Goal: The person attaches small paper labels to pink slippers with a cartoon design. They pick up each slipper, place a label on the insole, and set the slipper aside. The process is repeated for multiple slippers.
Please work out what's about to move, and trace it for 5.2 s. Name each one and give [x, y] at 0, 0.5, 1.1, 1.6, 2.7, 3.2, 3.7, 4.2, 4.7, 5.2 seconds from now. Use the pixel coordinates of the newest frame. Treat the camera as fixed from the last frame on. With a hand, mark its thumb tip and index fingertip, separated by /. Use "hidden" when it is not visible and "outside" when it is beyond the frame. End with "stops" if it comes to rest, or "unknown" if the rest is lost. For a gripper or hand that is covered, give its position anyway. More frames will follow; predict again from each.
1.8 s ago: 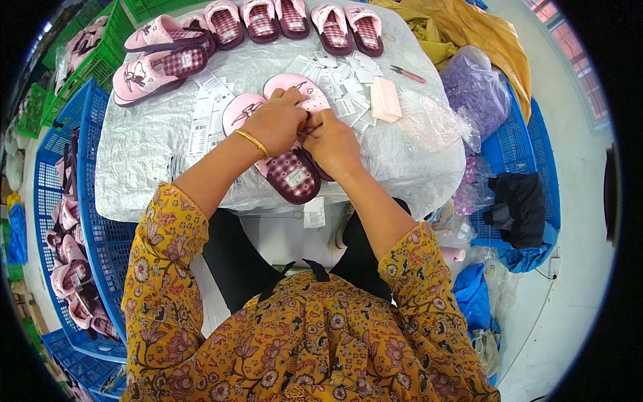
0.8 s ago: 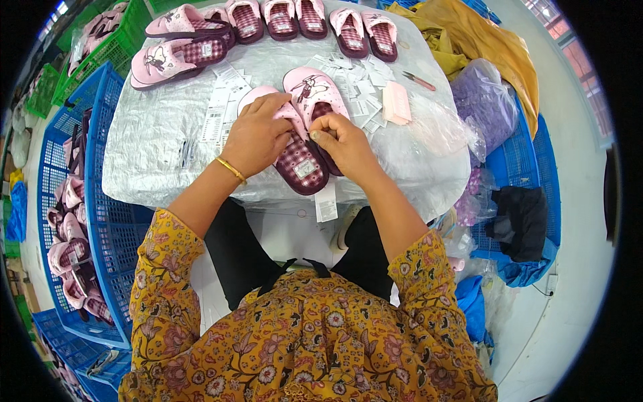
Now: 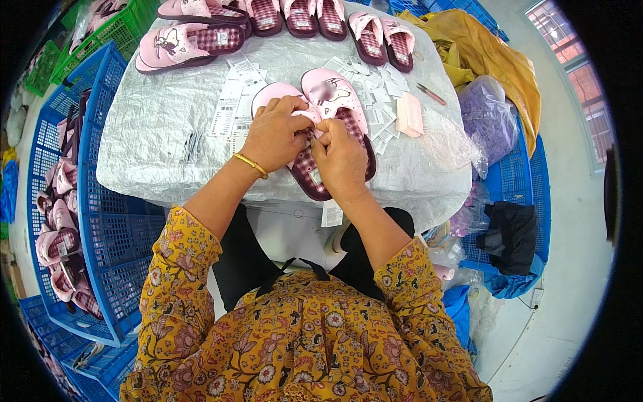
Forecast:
white barcode label with pink tag: [332, 213] [332, 213] [332, 213] [332, 213] [351, 221] [407, 173] [406, 166] [388, 166] [377, 180] [368, 173]
left hand: [301, 136]/[309, 127] [304, 132]/[309, 125] [297, 123]/[304, 116] [301, 129]/[305, 121] [302, 133]/[305, 122] [303, 134]/[304, 127] [310, 146]/[316, 141] [312, 139]/[311, 134] stops
right hand: [316, 144]/[322, 131] [321, 135]/[322, 129] [318, 164]/[327, 146] [344, 205]/[355, 192] [352, 207]/[353, 190] [424, 192]/[399, 178] [404, 162]/[416, 134] [402, 162]/[400, 147] [387, 172]/[386, 155] [374, 167]/[376, 165]

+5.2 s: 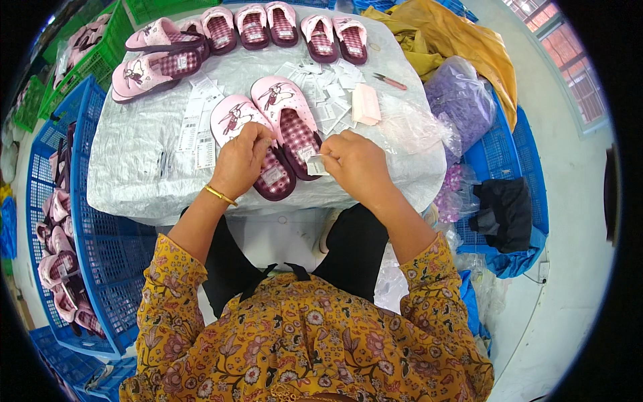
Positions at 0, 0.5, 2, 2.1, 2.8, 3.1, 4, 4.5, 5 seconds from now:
white barcode label with pink tag: [318, 165] [313, 159] [315, 161] [314, 161] [316, 167] [315, 168] [316, 170] [316, 172] [316, 178]
left hand: [266, 140]/[266, 139] [267, 133]/[272, 130] [289, 149]/[291, 145] stops
right hand: [328, 159]/[330, 156] [314, 167]/[319, 156] [314, 147]/[313, 138] [312, 149]/[313, 138] [306, 150]/[311, 137] [306, 150]/[309, 138] [303, 152]/[308, 142] [303, 153]/[306, 142] [298, 157]/[300, 142]

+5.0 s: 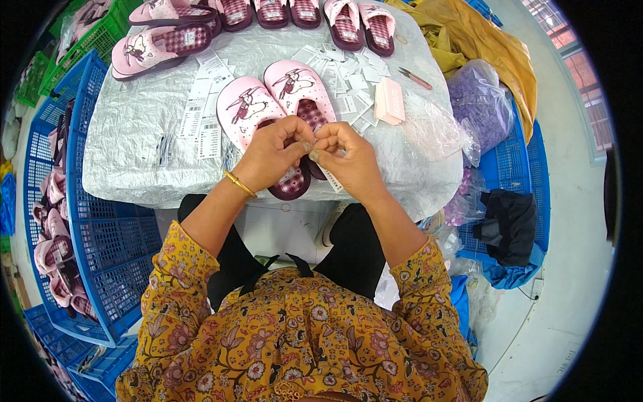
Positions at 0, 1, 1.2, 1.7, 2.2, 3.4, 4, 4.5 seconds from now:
pair of pink cartoon slippers: [278, 120] [281, 123] [283, 131] [213, 147] hidden hidden hidden hidden
pair of pink cartoon slippers: [160, 50] [160, 50] [160, 50] [160, 50] [160, 50] [197, 109] [213, 126] [214, 126]
white barcode label with pink tag: [331, 177] [368, 161] [375, 158] [334, 143] hidden hidden hidden hidden
left hand: [308, 146]/[309, 141] [210, 134]/[209, 131] [207, 135]/[206, 131] [181, 175]/[180, 173] [124, 184]/[122, 183] [190, 94]/[194, 89] [206, 125]/[211, 118] [206, 127]/[211, 120]
right hand: [314, 153]/[318, 136] [288, 120]/[295, 97] [298, 123]/[303, 99] [231, 125]/[219, 97] [119, 165]/[117, 134] [319, 167]/[321, 158] [222, 59]/[229, 47] [311, 59]/[318, 48]

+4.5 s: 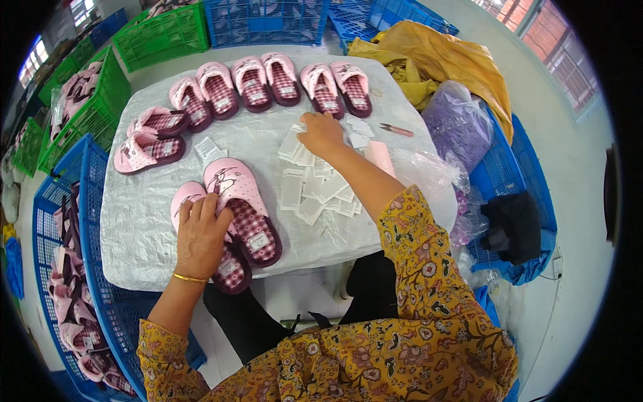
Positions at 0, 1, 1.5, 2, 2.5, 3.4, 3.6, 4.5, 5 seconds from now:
pink paper tag: hidden hidden hidden [370, 160] [383, 149] [351, 169] [365, 168] [389, 205] [386, 280]
left hand: [221, 223]/[224, 215] [204, 232]/[219, 210] [287, 215]/[296, 189] [365, 167]/[355, 170] [362, 159]/[345, 153] [352, 149]/[348, 159] [374, 157]/[370, 160] [397, 194]/[396, 186] [387, 273]/[389, 270]
right hand: [298, 136]/[302, 123] [370, 138]/[377, 122] [375, 133]/[382, 118] [370, 136]/[375, 121] [389, 135]/[393, 130] [375, 194]/[376, 191] [384, 208]/[384, 205] [433, 251]/[432, 251] [407, 268]/[404, 258]

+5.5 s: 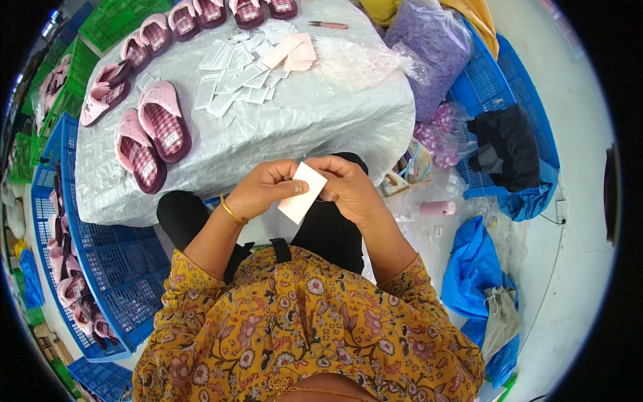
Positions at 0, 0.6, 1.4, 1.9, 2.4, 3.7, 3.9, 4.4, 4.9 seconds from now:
pink paper tag: [302, 192] [301, 164] [299, 172] [302, 196] [294, 185] [240, 160] [231, 156] [234, 147] [237, 137]
long white barcode label: [147, 80] [147, 80] [147, 80] [147, 80] [147, 80] [147, 80] [146, 82] [152, 78] [193, 70]
thin white tag string: [326, 191] [319, 210] [322, 210] [324, 225] [310, 205] hidden hidden hidden hidden
left hand: [303, 186]/[308, 183] [298, 172]/[300, 165] [298, 179]/[300, 174] [301, 189]/[297, 188] [288, 170]/[283, 167] [216, 106]/[212, 87] [147, 78]/[143, 68] [141, 68]/[136, 72] [165, 46]/[164, 50]
right hand: [316, 174]/[307, 168] [311, 167]/[315, 154] [309, 170]/[313, 166] [302, 196]/[309, 188] [295, 178]/[298, 166] [242, 133]/[245, 125] [244, 130]/[247, 123] [268, 133]/[271, 126] [232, 84]/[236, 75]

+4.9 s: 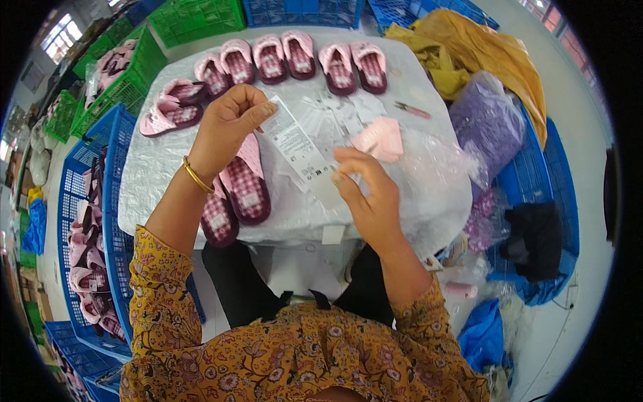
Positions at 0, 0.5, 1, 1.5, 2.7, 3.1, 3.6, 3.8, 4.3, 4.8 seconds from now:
pink paper tag: [333, 234] [345, 268] [345, 258] hidden hidden hidden [341, 284] hidden hidden hidden
long white barcode label: [298, 149] [338, 200] [339, 231] [331, 252] [319, 263] [323, 274] [325, 272] [323, 271] [324, 262] [332, 263]
left hand: [269, 106]/[266, 108] [319, 190]/[308, 156] [324, 229]/[328, 219] [319, 243]/[321, 231] [325, 254]/[323, 250] [328, 260]/[338, 258] [323, 249]/[329, 250] [325, 249]/[326, 249] [321, 244]/[321, 244] [325, 247]/[324, 245]
right hand: [336, 178]/[342, 170] [351, 204]/[353, 202] [363, 210]/[359, 208] [340, 248]/[337, 245] [343, 247]/[346, 245] [344, 254]/[342, 248] [338, 250]/[342, 246] [338, 248]/[341, 244] [340, 245]/[343, 241] [340, 239]/[343, 236]

